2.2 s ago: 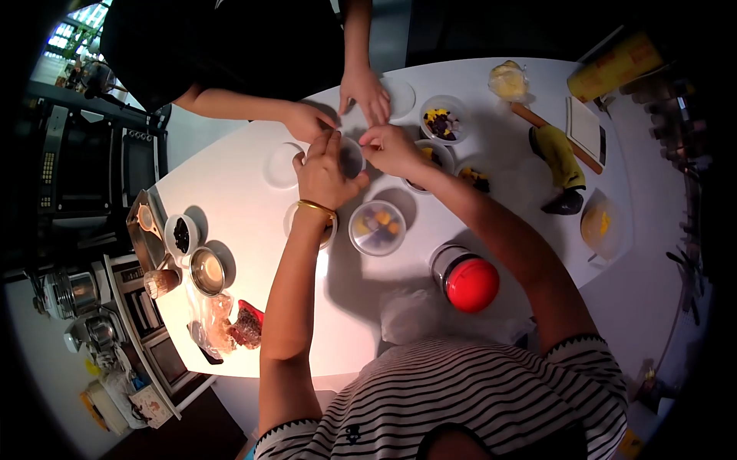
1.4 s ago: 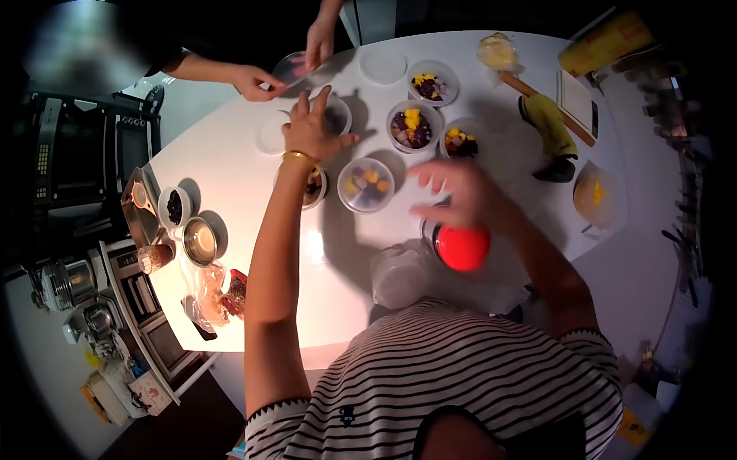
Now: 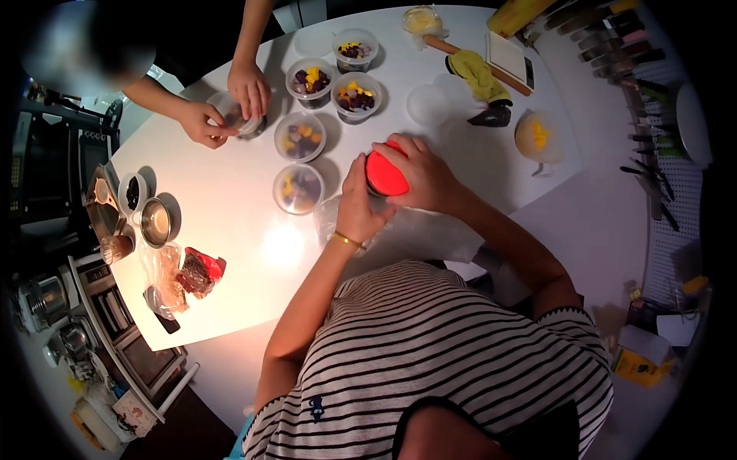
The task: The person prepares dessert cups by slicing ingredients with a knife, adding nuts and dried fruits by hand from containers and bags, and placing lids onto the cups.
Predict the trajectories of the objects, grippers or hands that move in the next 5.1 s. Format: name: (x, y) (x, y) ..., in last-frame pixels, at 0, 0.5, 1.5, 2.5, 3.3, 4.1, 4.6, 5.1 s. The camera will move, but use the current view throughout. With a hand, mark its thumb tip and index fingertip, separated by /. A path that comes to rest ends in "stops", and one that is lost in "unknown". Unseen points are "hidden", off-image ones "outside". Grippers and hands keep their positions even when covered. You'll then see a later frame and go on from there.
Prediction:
clear jar of raisins: (379, 182) (412, 175) (399, 204) (384, 206) (355, 220) (324, 244) (330, 236) (333, 242)
red jar lid: (388, 169) (443, 167) (414, 145) stops
left hand: (393, 201)/(362, 153) (414, 208)/(411, 142) (424, 239)/(382, 173) (411, 236)/(363, 187) (383, 249)/(321, 213) (365, 262)/(293, 244) (357, 262)/(295, 235) (355, 266)/(300, 241)
right hand: (394, 196)/(380, 147) (442, 195)/(438, 144) (436, 131)/(413, 142) (401, 122)/(376, 128) (294, 82)/(304, 103) (359, 168)/(365, 164) (318, 165)/(309, 178) (319, 166)/(309, 181)

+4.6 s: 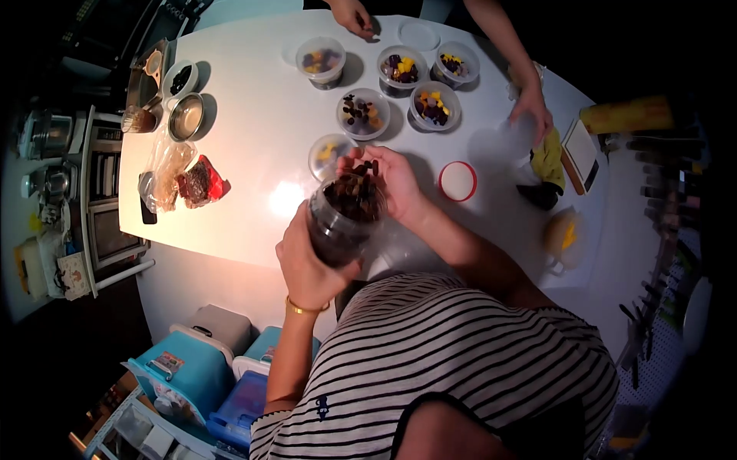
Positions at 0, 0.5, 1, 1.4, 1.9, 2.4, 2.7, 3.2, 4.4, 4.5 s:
clear jar of raisins: (343, 221) (346, 228) (335, 223) (311, 223) (307, 225) (330, 215) (343, 210) (467, 198) (432, 188) (432, 188)
left hand: (354, 257)/(312, 202) (350, 261)/(314, 210) (347, 256)/(304, 208) (340, 252)/(282, 216) (338, 254)/(281, 218) (354, 250)/(297, 206) (373, 250)/(313, 197) (453, 227)/(449, 168) (437, 119)/(430, 117) (434, 119)/(426, 118)
right hand: (369, 149)/(354, 156) (369, 151)/(352, 159) (356, 140)/(349, 154) (337, 112)/(334, 140) (350, 102)/(355, 135) (455, 69)/(446, 87) (488, 66)/(481, 88) (453, 105)/(443, 101) (500, 140)/(496, 140) (500, 142)/(496, 142)

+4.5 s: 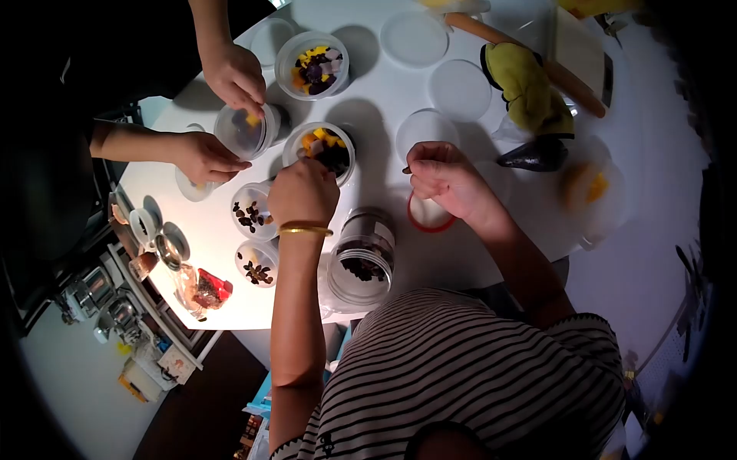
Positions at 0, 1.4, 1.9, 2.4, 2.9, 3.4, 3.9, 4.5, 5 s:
translucent plastic cup lid: (489, 182) (489, 182) (488, 189) (475, 240) (479, 221) (481, 205) stops
translucent plastic cup lid: (459, 90) (459, 90) (459, 90) (459, 90) (475, 102) (492, 116) (320, 171) (312, 171) (318, 163)
left hand: (325, 171)/(317, 172) (451, 245)/(446, 212) (493, 221)/(508, 171) (471, 229)/(501, 219) (470, 137)/(457, 89) (500, 149)/(483, 94) (343, 198)/(313, 187) (342, 194)/(303, 152) (345, 180)/(326, 141)
right hand: (417, 165)/(413, 165) (483, 207)/(493, 236) (512, 218)/(513, 239) (520, 222)/(510, 227) (514, 219)/(509, 223) (514, 230)/(507, 232) (490, 235)/(485, 251) (375, 202)/(374, 230) (354, 101)/(366, 145)

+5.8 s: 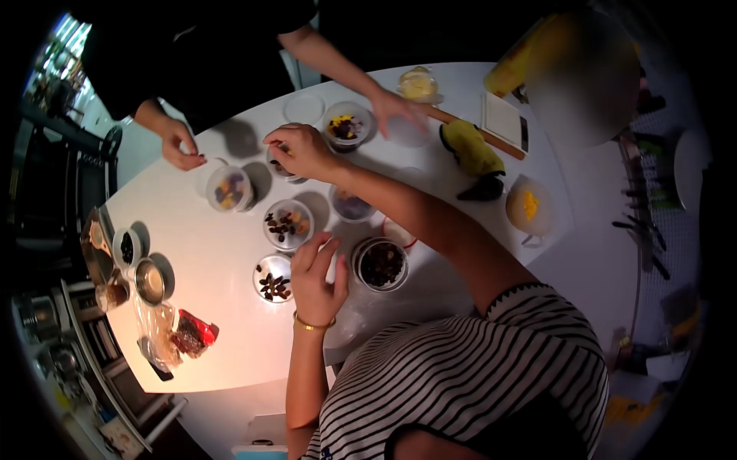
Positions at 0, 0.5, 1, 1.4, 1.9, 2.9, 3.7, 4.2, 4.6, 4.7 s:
clear jar of raisins: (380, 263) (380, 263) (380, 263) (380, 263) (386, 258) (373, 292) (360, 293) stops
left hand: (340, 259)/(337, 243) (356, 293)/(357, 282) (362, 303)/(363, 294) (349, 336)/(346, 326) (390, 290)/(352, 251) (386, 329)/(342, 272) (375, 329)/(325, 281) (371, 326)/(320, 281) (371, 326)/(332, 274) (369, 325)/(331, 273)
right hand: (277, 146)/(275, 143) (401, 201)/(411, 166) (428, 177)/(443, 148) (420, 273)/(423, 233) (384, 281)/(397, 225) (388, 217)/(368, 225) (367, 191)/(374, 216) (391, 162)/(364, 177) (376, 219)/(354, 234) (374, 218)/(355, 231)

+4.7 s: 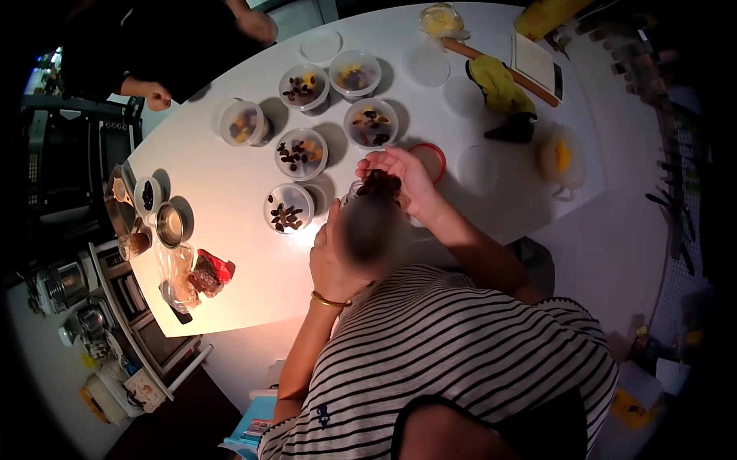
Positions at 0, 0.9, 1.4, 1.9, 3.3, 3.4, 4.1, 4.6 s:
clear jar of raisins: (372, 223) (367, 215) (369, 206) (361, 220) (277, 253) (273, 246) (273, 253) (267, 257)
left hand: (378, 260)/(337, 200) (378, 257)/(321, 197) (379, 246)/(330, 182) (372, 260)/(323, 196) (288, 289)/(225, 257) (283, 282)/(220, 250) (287, 281)/(221, 244) (279, 279)/(214, 253)
right hand: (389, 146)/(368, 158) (360, 33)/(346, 56) (391, 133)/(364, 148) (377, 145)/(357, 157) (223, 92)/(228, 108) (223, 97)/(222, 114) (260, 173)/(246, 188) (225, 108)/(225, 129)

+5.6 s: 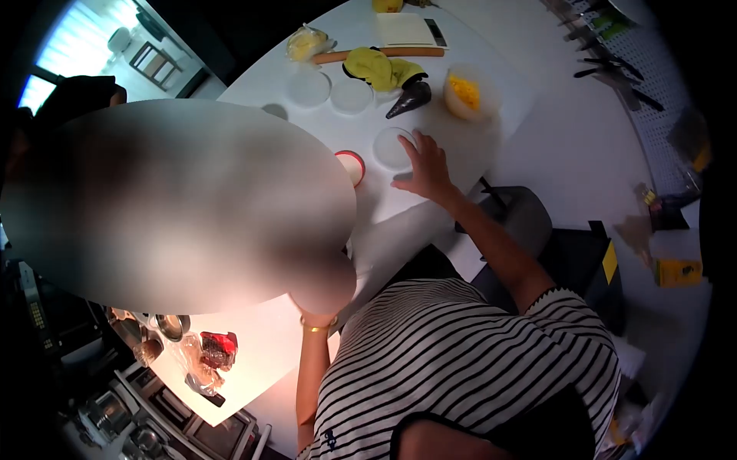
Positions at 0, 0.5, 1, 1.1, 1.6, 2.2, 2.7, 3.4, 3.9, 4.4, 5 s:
clear jar of raisins: (331, 230) (374, 192) (380, 215) (377, 224) (383, 192) (422, 211) (420, 153) (410, 140) stops
red jar lid: (349, 168) (349, 168) (342, 172) (337, 176) (408, 124) (447, 177) (434, 137) (422, 126) stops
translucent plastic cup lid: (395, 148) (401, 124) (364, 124) (364, 124) (364, 124) (364, 124) (364, 124) (364, 124) (364, 124) (364, 124) hidden
clear bag of sliced nuts: (198, 363) (198, 363) (198, 363) (198, 363) (198, 363) (198, 363) (198, 363) (198, 363) (194, 359) (213, 394) (257, 366)
crumpled empty plastic bag: (317, 275) (317, 275) (317, 275) (317, 275) (317, 275) (317, 275) (317, 275) (317, 275) (321, 259) (365, 201) (365, 201)
left hand: (360, 277)/(282, 243) (399, 214)/(354, 182) (411, 230)/(356, 208) (409, 234)/(350, 216) (409, 210)/(353, 187) (433, 240)/(430, 176) (429, 165)/(410, 132) (232, 326)/(218, 323) (201, 364)/(193, 362) (217, 399)/(210, 390) (250, 378)/(241, 370)
right hand: (395, 182)/(398, 140) (409, 152)/(395, 109) (356, 181)/(326, 153) (355, 189)/(319, 171) (407, 151)/(412, 98) (462, 198)/(436, 196) (442, 159)/(413, 126) (411, 207)/(395, 169) (321, 297)/(301, 291) (335, 283)/(321, 274) (252, 349)/(253, 349)

